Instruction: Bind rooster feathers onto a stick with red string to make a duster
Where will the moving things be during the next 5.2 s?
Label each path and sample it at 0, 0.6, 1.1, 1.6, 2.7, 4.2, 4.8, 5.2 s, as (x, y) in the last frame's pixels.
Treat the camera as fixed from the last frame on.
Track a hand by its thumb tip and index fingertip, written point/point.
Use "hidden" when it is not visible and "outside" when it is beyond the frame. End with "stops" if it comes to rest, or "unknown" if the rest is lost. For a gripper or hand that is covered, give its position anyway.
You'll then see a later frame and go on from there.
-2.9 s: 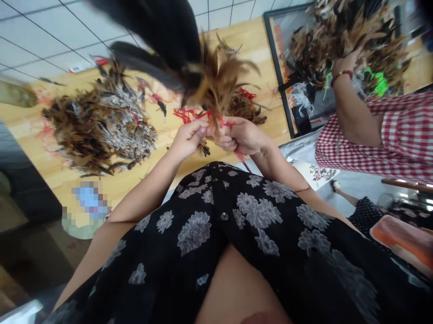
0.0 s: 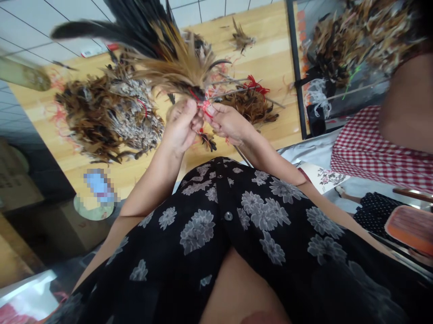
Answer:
black and brown feather duster on a stick: (181, 70) (204, 67) (216, 58) hidden (223, 95) (203, 89) stops
red binding string: (205, 110) (217, 102) (225, 96) hidden (236, 121) (223, 124) (221, 123) (221, 127)
left hand: (195, 95)/(195, 114) (205, 101)/(205, 122) (206, 101)/(205, 121) (204, 120)/(203, 119) (227, 126)/(228, 126) (222, 123)/(217, 120) (218, 123)/(211, 119) (217, 121)/(214, 115)
right hand: (192, 98)/(205, 116) (216, 98)/(219, 110) (224, 92)/(225, 103) unknown

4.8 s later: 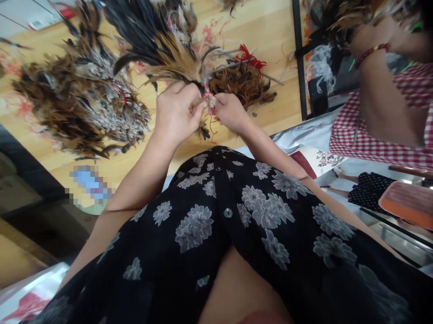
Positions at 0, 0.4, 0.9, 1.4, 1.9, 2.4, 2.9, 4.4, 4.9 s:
black and brown feather duster on a stick: (179, 61) (181, 62) (174, 55) (177, 48) (180, 49) (179, 53) (169, 44) (198, 116) (207, 69)
red binding string: (210, 106) (211, 111) (203, 108) (201, 107) (201, 109) (198, 115) (198, 109) (200, 99) (211, 87)
small tan feather: hidden (198, 96) (193, 86) (195, 78) (198, 81) (200, 98) (189, 99) hidden hidden
left hand: (206, 107)/(198, 103) (205, 104)/(201, 97) (201, 99)/(194, 98) (188, 97)/(189, 102) (189, 94)/(193, 103) (190, 101)/(198, 109) (194, 102)/(191, 100) (167, 91)/(170, 98) unknown
right hand: (204, 94)/(211, 114) (205, 99)/(211, 112) (201, 98)/(207, 113) (196, 84)/(205, 114) (201, 92)/(206, 116) (197, 96)/(204, 120) (194, 95)/(205, 113) (225, 100)/(226, 108) unknown

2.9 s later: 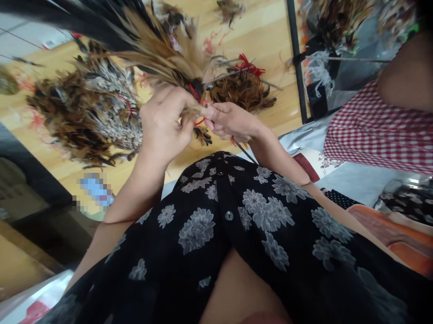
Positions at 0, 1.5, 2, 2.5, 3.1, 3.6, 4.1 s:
black and brown feather duster on a stick: (175, 61) (201, 124) (209, 80) (221, 14) (202, 56) (208, 141) outside
red binding string: (202, 119) (202, 108) (214, 97) (227, 83) (228, 85) (203, 113) (226, 86)
left hand: (198, 112)/(195, 111) (171, 103)/(175, 108) unknown
right hand: (197, 105)/(208, 122) (226, 108)/(228, 116) unknown

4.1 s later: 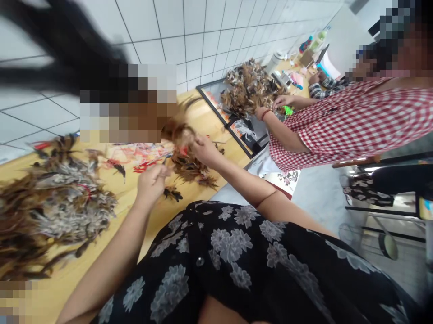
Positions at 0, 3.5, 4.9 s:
black and brown feather duster on a stick: (152, 117) (145, 132) (171, 117)
red binding string: (177, 153) (173, 139) (184, 140)
left hand: (167, 168)/(170, 177) (174, 138)/(181, 136) unknown
right hand: (179, 138)/(180, 151) (175, 141)/(169, 137) (182, 137)/(188, 144)

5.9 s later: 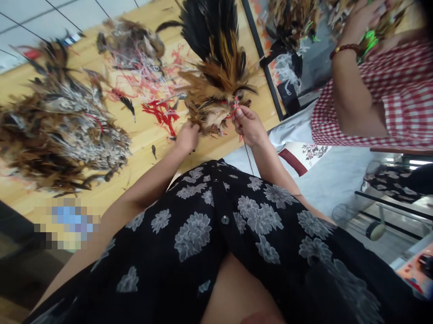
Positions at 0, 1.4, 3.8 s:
black and brown feather duster on a stick: (222, 76) (164, 84) (158, 67)
red binding string: (235, 110) (196, 111) (192, 109)
right hand: (227, 98)/(233, 116) (185, 108)/(200, 119) (188, 102)/(193, 113)

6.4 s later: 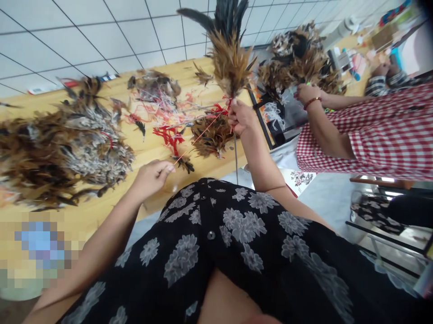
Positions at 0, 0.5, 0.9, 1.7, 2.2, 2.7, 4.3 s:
black and brown feather duster on a stick: (231, 67) (194, 80) (183, 89) (191, 90) (182, 88) (179, 119) (242, 76)
red binding string: (202, 135) (205, 120) (196, 133) (208, 132) (202, 141) (190, 137) (200, 136)
left hand: (169, 166)/(172, 170) (204, 115)/(191, 111) (188, 112)/(182, 117) unknown
right hand: (226, 92)/(229, 104) (204, 110)/(206, 116) (196, 118)/(197, 122) (197, 117)/(200, 123) (195, 119)/(195, 124) (209, 128)/(204, 131) (238, 104)/(241, 114)

